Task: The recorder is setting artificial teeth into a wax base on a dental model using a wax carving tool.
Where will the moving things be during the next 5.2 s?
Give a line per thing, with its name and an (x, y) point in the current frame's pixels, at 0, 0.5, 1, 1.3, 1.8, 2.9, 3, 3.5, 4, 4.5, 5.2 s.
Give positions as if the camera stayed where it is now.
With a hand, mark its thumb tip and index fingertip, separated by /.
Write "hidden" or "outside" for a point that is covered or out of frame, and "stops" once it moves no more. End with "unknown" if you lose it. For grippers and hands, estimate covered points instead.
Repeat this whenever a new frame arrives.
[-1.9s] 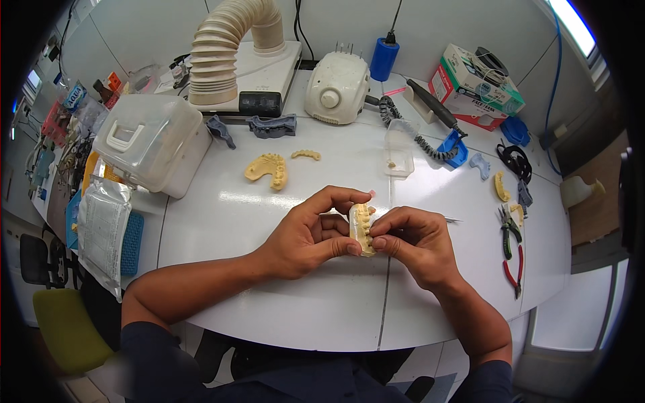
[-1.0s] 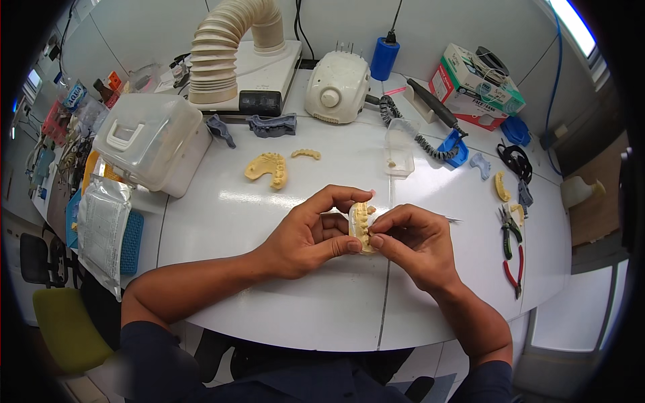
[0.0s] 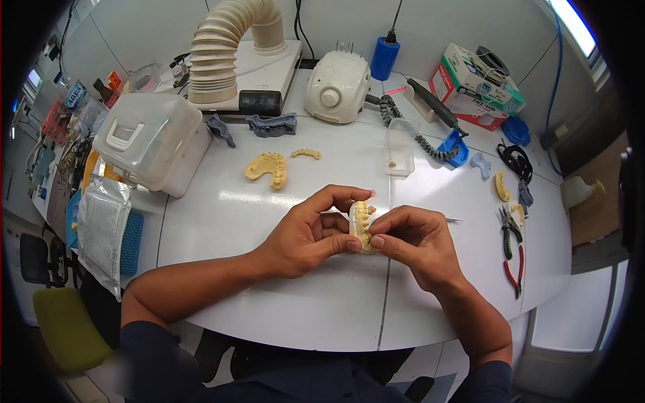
right hand: (375, 243)/(373, 233) (375, 244)/(378, 229) (373, 247)/(378, 231) (375, 248)/(376, 228) (372, 248)/(372, 229) (374, 240)/(377, 220) (373, 240)/(377, 220) (372, 240)/(374, 219) (375, 243)/(375, 228) (374, 246)/(375, 234) (373, 248)/(375, 234)

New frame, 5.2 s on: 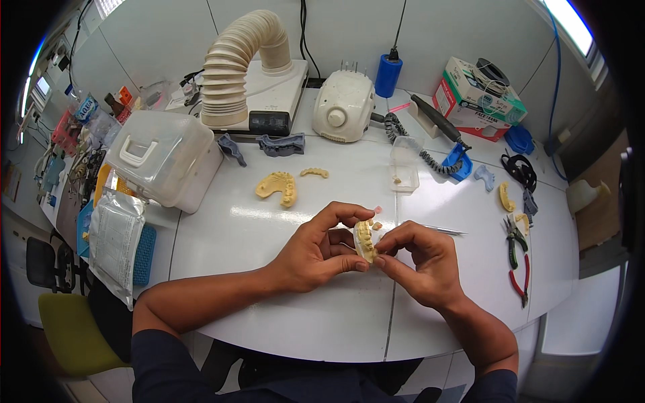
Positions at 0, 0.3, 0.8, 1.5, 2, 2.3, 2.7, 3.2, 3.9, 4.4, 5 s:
left hand: (362, 266)/(369, 215) (364, 265)/(369, 213) (364, 265)/(369, 214) (364, 266)/(370, 217) (364, 266)/(369, 216) (363, 266)/(368, 217) (363, 261)/(367, 209) (361, 251)/(370, 202) (358, 257)/(360, 204) (353, 249)/(352, 207) (359, 258)/(358, 218)
right hand: (379, 263)/(381, 249) (385, 258)/(380, 249) (383, 257)/(381, 251) (378, 260)/(381, 250) (379, 258)/(382, 246) (380, 261)/(383, 247) (393, 247)/(380, 243) (388, 253)/(375, 243) (380, 260)/(377, 234) (373, 261)/(379, 232) (371, 262)/(379, 240)

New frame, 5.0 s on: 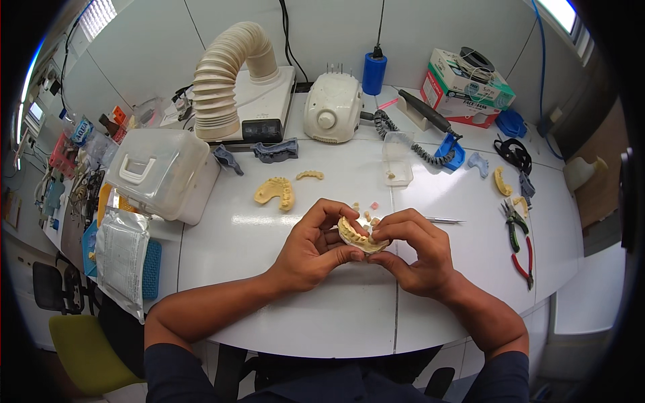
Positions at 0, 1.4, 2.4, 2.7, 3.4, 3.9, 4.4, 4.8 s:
yellow dental model with white base: (360, 237) (361, 238) (361, 238) (361, 239) (365, 243) (344, 226) stops
left hand: (360, 254)/(355, 215) (364, 257)/(361, 217) (363, 257)/(356, 224) (362, 256)/(356, 223) (366, 260)/(361, 230) (355, 242)/(332, 227) (352, 230)/(351, 193) (353, 241)/(354, 195)
right hand: (372, 257)/(377, 235) (379, 253)/(383, 240) (374, 259)/(378, 237) (375, 259)/(379, 236) (393, 231)/(391, 221) (423, 202)/(424, 199) (420, 209)/(421, 204) (425, 207)/(419, 205)

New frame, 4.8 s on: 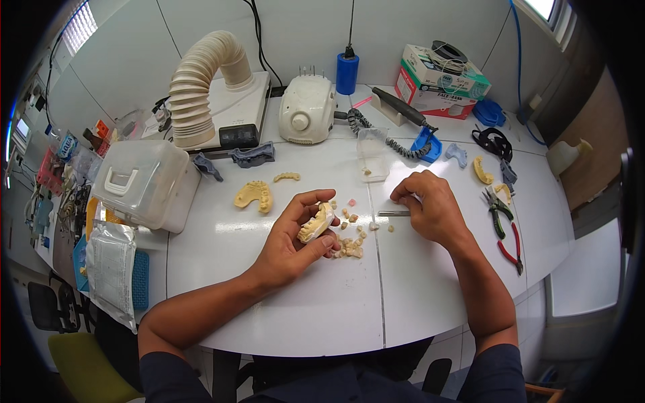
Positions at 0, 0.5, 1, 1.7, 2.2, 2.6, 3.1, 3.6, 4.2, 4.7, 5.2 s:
yellow dental model with white base: (317, 223) (317, 222) (319, 221) (321, 218) (320, 222) (325, 235) (330, 244) (329, 245) (319, 219) stops
metal wax carving tool: (400, 213) (405, 213) (402, 193) (409, 180) (377, 191) (379, 239) (364, 253) (361, 251) (403, 202) (400, 191) (397, 191)
left hand: (332, 239)/(331, 194) (330, 236)/(332, 194) (328, 243)/(333, 192) (331, 234)/(334, 189) (337, 235)/(336, 197) (338, 242)/(348, 204) (351, 263)/(353, 221) (351, 260)/(350, 226) (302, 220)/(331, 204) (289, 211)/(332, 203) (289, 210)/(332, 203)
right hand: (404, 201)/(398, 199) (398, 212)/(400, 208) (402, 201)/(405, 195) (408, 185)/(428, 186) (379, 211)/(371, 190) (377, 247)/(373, 232) (369, 258)/(370, 256) (366, 257)/(380, 260) (404, 208)/(402, 205) (406, 197)/(401, 190) (403, 200)/(399, 192)

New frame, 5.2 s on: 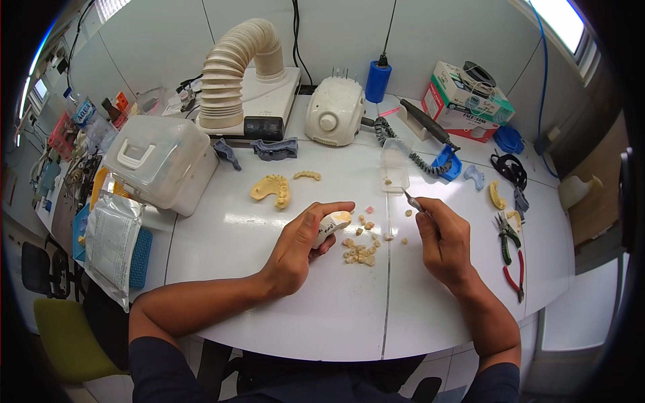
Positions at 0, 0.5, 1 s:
right hand: (420, 213)/(417, 205) (428, 212)/(424, 232) (423, 203)/(419, 198)

